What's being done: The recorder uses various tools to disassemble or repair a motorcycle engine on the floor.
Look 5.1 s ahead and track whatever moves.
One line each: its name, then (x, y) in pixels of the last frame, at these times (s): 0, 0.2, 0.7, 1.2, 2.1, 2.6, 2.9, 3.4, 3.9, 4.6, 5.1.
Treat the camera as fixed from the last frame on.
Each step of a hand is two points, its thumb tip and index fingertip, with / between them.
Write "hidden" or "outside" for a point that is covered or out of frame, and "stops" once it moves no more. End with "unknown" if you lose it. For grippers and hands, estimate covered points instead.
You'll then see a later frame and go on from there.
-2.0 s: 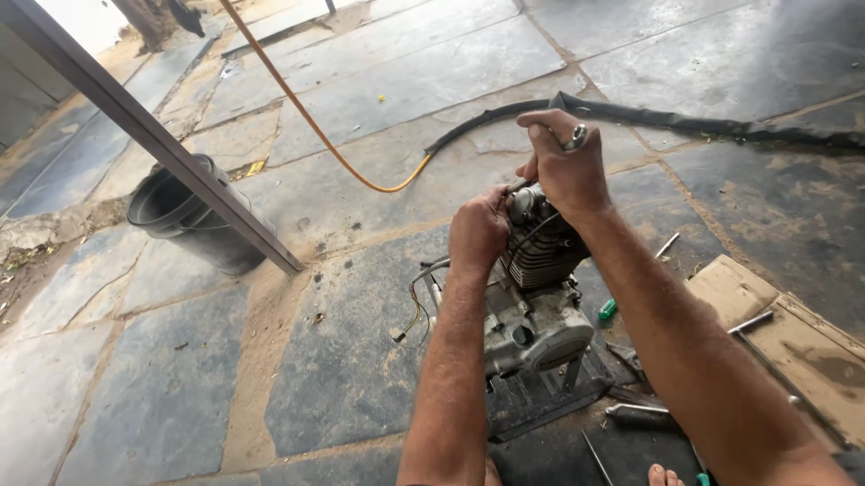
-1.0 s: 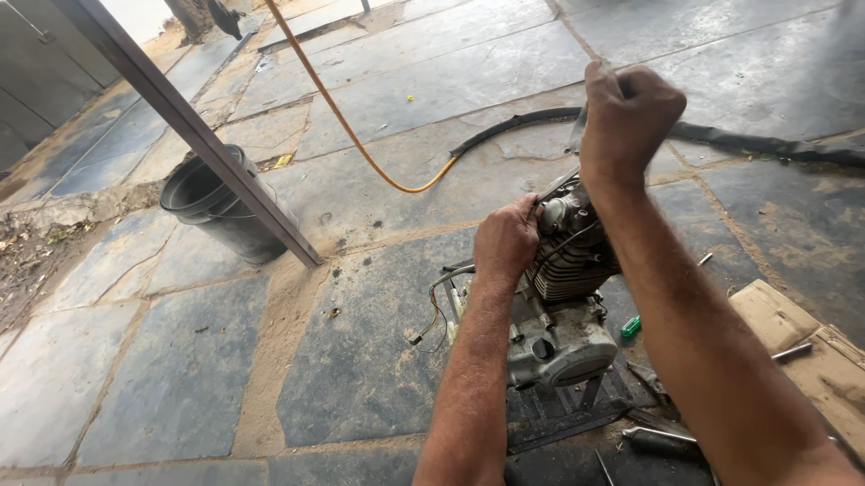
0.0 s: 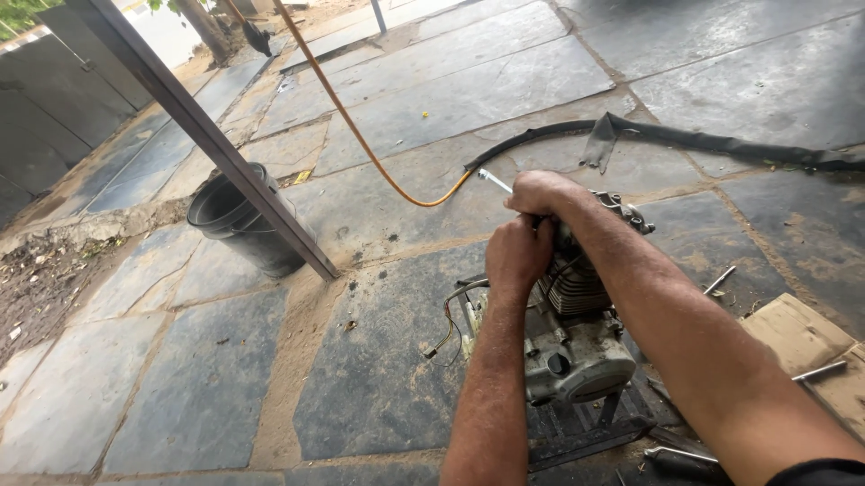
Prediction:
silver double-ended ring spanner: (515, 197) (515, 200) (522, 168) (555, 153) (606, 192) (534, 168) (502, 205) (586, 129) (741, 262) (750, 268) (743, 271)
right hand: (507, 199)/(524, 207) (508, 210)/(518, 208) (521, 184)/(519, 186) (545, 126)/(538, 151) (604, 171)/(592, 178) (527, 152)/(547, 122) (512, 213)/(502, 206) (585, 150)/(582, 123) (731, 277)/(727, 263) (741, 279)/(740, 263) (735, 280)/(732, 266)

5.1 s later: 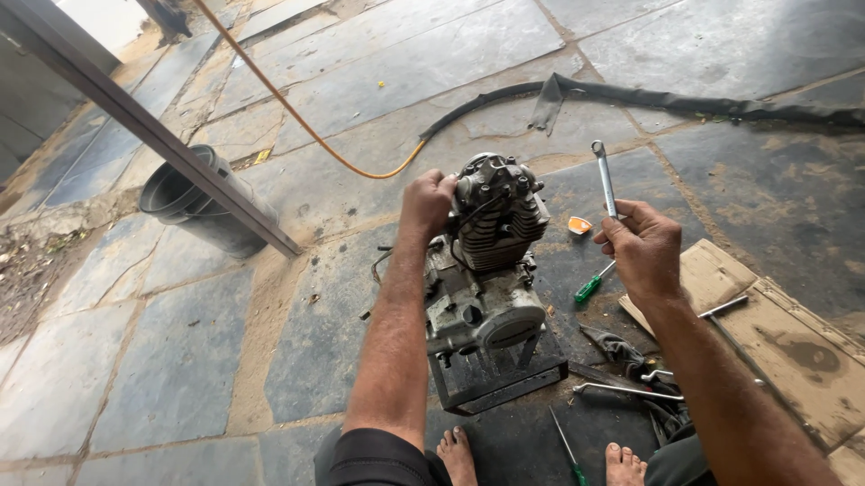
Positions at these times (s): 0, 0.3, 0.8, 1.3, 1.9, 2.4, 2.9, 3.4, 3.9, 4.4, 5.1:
silver double-ended ring spanner: (612, 211) (603, 216) (606, 215) (607, 213) (606, 216) (599, 220) (620, 178) (469, 116) (455, 123) (494, 197) (489, 129)
left hand: (451, 178)/(450, 192) (454, 170)/(449, 189) (457, 177)/(451, 193) (457, 184)/(451, 192) (455, 177)/(450, 192) (457, 177)/(457, 175) (450, 189)/(463, 178) (446, 174)/(446, 159) (462, 185)/(457, 168) (462, 185)/(464, 181) (459, 187)/(464, 180)
right hand: (605, 219)/(605, 207) (597, 222)/(598, 210) (600, 220)/(600, 208) (602, 218)/(602, 212) (597, 221)/(599, 218) (588, 227)/(590, 221) (611, 163)/(608, 162) (460, 95)/(465, 87) (445, 113)/(449, 105) (480, 188)/(476, 190) (484, 120)/(486, 108)

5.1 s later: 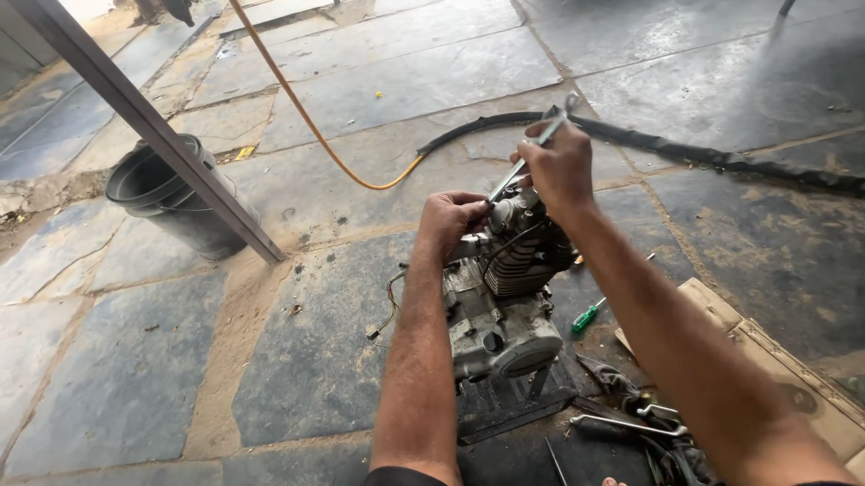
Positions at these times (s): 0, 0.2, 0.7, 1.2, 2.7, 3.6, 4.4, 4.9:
silver double-ended ring spanner: (531, 151) (506, 136) (530, 184) (527, 199) (519, 176) (635, 252) (618, 242) (622, 278)
left hand: (486, 205)/(491, 199) (488, 204)/(491, 205) (489, 203)/(491, 206) (487, 201)/(489, 204) (487, 208)/(487, 199) (518, 239)/(500, 216) (509, 248)/(492, 231) (516, 258)/(488, 231)
right hand: (528, 141)/(530, 129) (500, 129)/(501, 116) (519, 171)/(511, 162) (514, 188)/(510, 182) (506, 173)/(502, 168) (634, 258)/(631, 218) (616, 251)/(611, 222) (613, 274)/(610, 251)

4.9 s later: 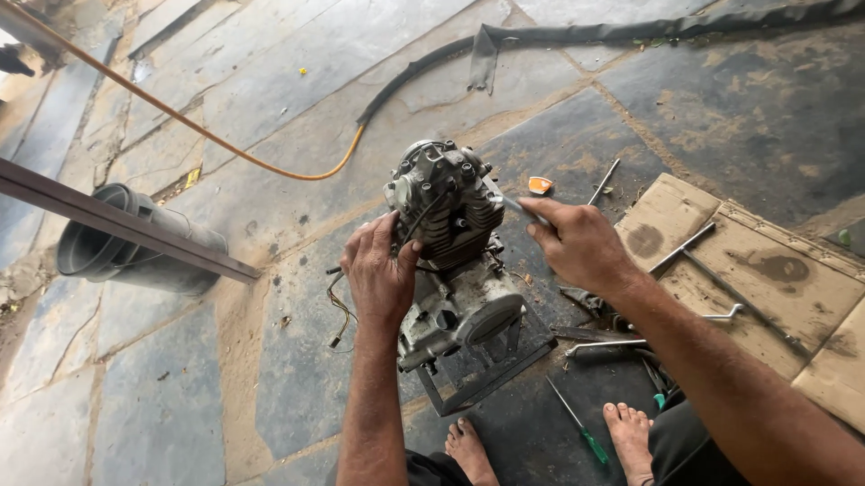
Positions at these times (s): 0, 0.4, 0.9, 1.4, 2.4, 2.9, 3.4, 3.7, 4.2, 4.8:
silver double-ended ring spanner: (545, 223) (528, 238) (544, 257) (570, 271) (543, 263) (553, 244) (545, 229) (541, 286) (549, 232) (545, 227)
left hand: (417, 243)/(393, 216) (416, 242)/(385, 214) (424, 255)/(385, 214) (406, 270)/(362, 225) (408, 271)/(360, 228) (409, 273)/(360, 228) (411, 272)/(363, 224) stops
right hand: (533, 223)/(526, 197) (523, 249)/(512, 217) (537, 257)/(533, 250) (551, 276)/(543, 274) (524, 271)/(519, 268) (545, 275)/(525, 273) (525, 254)/(526, 260) (524, 282)/(515, 287) (531, 257)/(514, 258) (521, 258)/(519, 258)

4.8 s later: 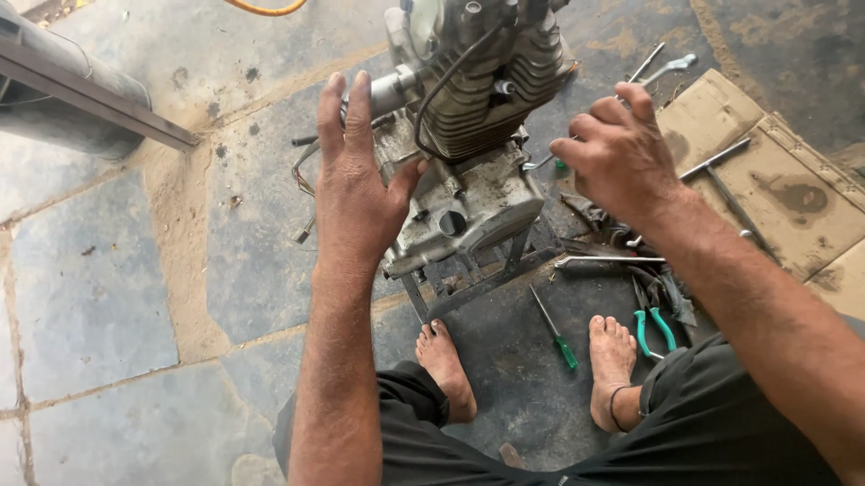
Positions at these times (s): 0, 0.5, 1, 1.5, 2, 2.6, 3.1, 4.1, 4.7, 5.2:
silver double-ended ring spanner: (608, 115) (585, 168) (611, 121) (596, 165) (610, 120) (599, 157) (612, 124) (619, 127) (616, 117) (610, 129)
right hand: (563, 156)/(561, 155) (570, 175)/(554, 180) (571, 146)/(556, 147) (570, 168)/(563, 176) (568, 150)/(567, 154) (585, 173)/(570, 177) (571, 143)/(573, 153) (592, 156)/(564, 159) (577, 142)/(565, 146) (555, 165)/(585, 157)

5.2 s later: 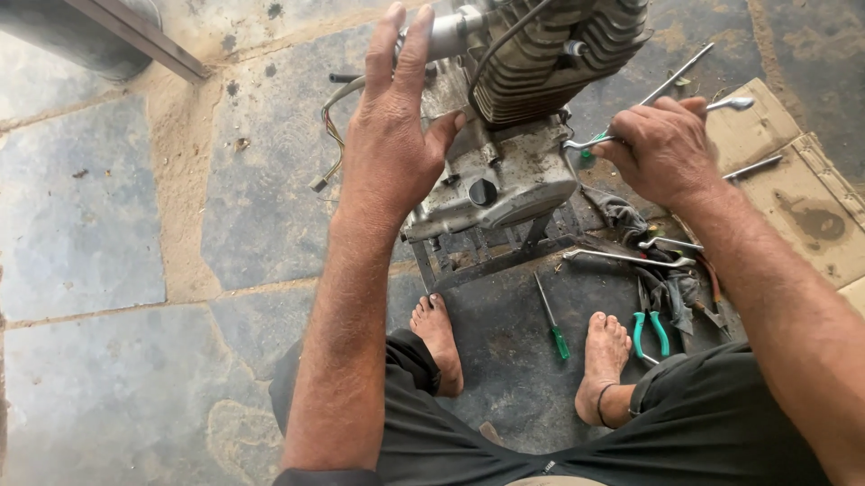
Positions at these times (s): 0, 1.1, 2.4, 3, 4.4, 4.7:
silver double-ended ring spanner: (657, 124) (673, 138) (516, 130) (538, 144) (528, 132) (534, 142)
left hand: (466, 118)/(424, 16) (447, 137)/(387, 21) (454, 189)/(428, 180) (454, 185)/(425, 178) stops
right hand: (593, 152)/(625, 149) (618, 155)/(633, 159) (481, 161)/(485, 169) (499, 169)/(502, 163) (489, 166)/(515, 151) (500, 167)/(528, 159)

